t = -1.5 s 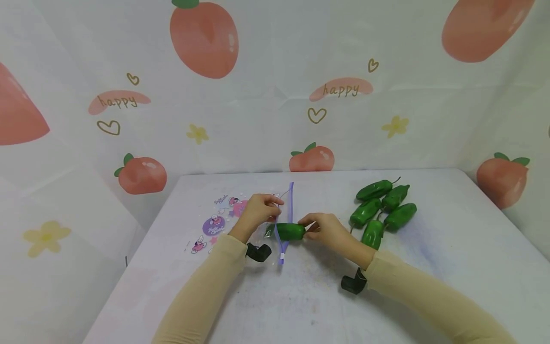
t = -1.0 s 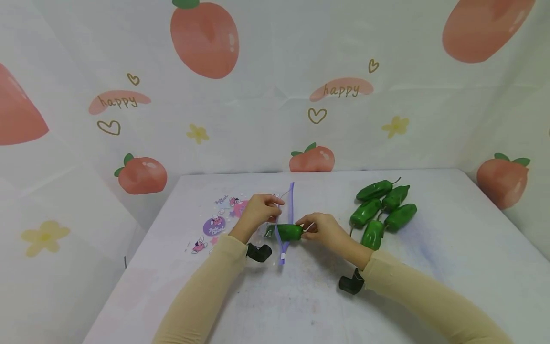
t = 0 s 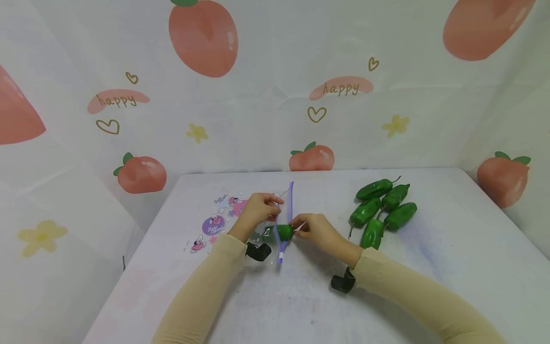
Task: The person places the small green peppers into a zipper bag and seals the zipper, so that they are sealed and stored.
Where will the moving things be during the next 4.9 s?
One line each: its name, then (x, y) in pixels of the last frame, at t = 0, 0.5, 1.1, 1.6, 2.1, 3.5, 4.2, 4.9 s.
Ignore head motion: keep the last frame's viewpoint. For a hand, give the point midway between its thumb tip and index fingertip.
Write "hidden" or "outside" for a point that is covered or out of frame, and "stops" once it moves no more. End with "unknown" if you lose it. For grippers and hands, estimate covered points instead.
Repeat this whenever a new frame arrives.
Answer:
right hand: (291, 232) (288, 234) (287, 236) (285, 236) (285, 234) (315, 199) (346, 177) (361, 178)

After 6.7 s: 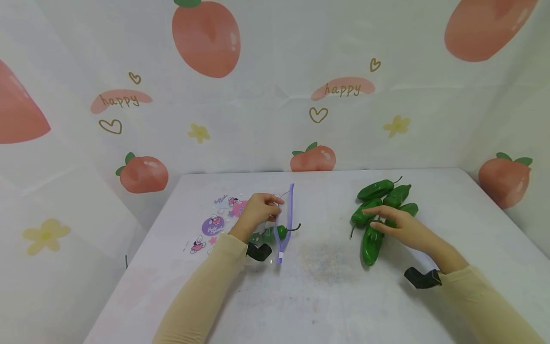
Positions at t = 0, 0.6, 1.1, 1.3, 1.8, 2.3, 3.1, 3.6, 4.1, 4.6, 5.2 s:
right hand: (367, 220) (365, 228) (369, 232) (370, 235) (373, 241) (374, 242) (368, 243) stops

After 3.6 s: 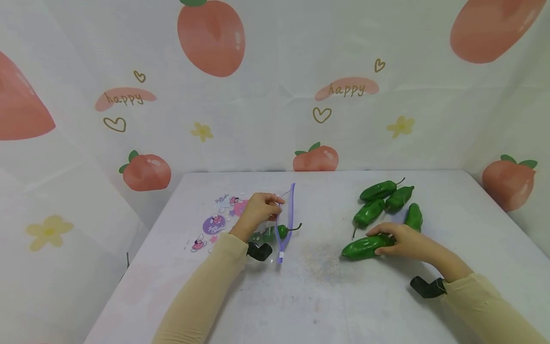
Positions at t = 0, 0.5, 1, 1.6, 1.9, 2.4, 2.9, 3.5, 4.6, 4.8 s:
long green pepper: (368, 247) (367, 247) (365, 246) (365, 244) (364, 243) (363, 239) (357, 234) (348, 228) (325, 225) (322, 224)
right hand: (371, 246) (370, 247) (369, 245) (370, 244) (370, 243) (367, 240) (361, 235) (353, 229) (329, 226) (324, 226)

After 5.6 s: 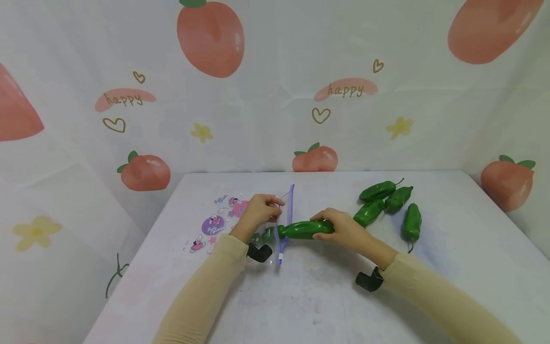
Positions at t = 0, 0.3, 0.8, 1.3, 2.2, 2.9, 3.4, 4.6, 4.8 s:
long green pepper: (308, 229) (304, 233) (299, 234) (296, 233) (291, 233) (287, 235) (284, 235) (277, 237) (276, 237)
right hand: (311, 231) (307, 233) (303, 235) (302, 235) (300, 234) (299, 234) (296, 235) (292, 234) (291, 235)

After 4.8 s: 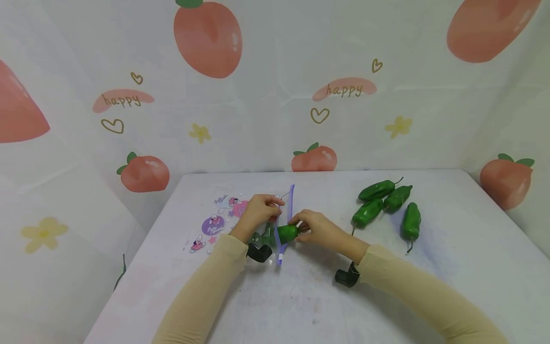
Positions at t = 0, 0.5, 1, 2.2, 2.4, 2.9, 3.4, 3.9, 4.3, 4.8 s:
right hand: (290, 235) (287, 236) (285, 237) (283, 239) (283, 240) (282, 240) (282, 237) (285, 231) (289, 226) (300, 219)

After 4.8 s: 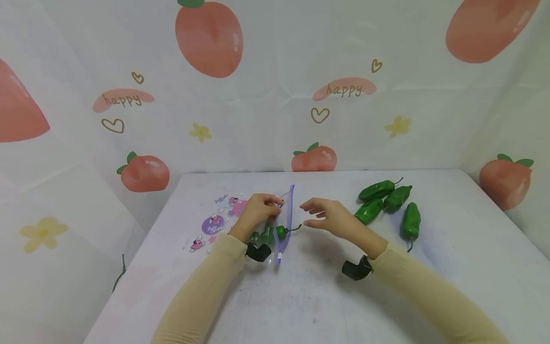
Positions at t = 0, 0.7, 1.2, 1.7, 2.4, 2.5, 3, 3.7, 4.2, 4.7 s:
right hand: (300, 218) (317, 208) (333, 203) (347, 200) (368, 193) (371, 193) (385, 195) (395, 203) (402, 209) (408, 211)

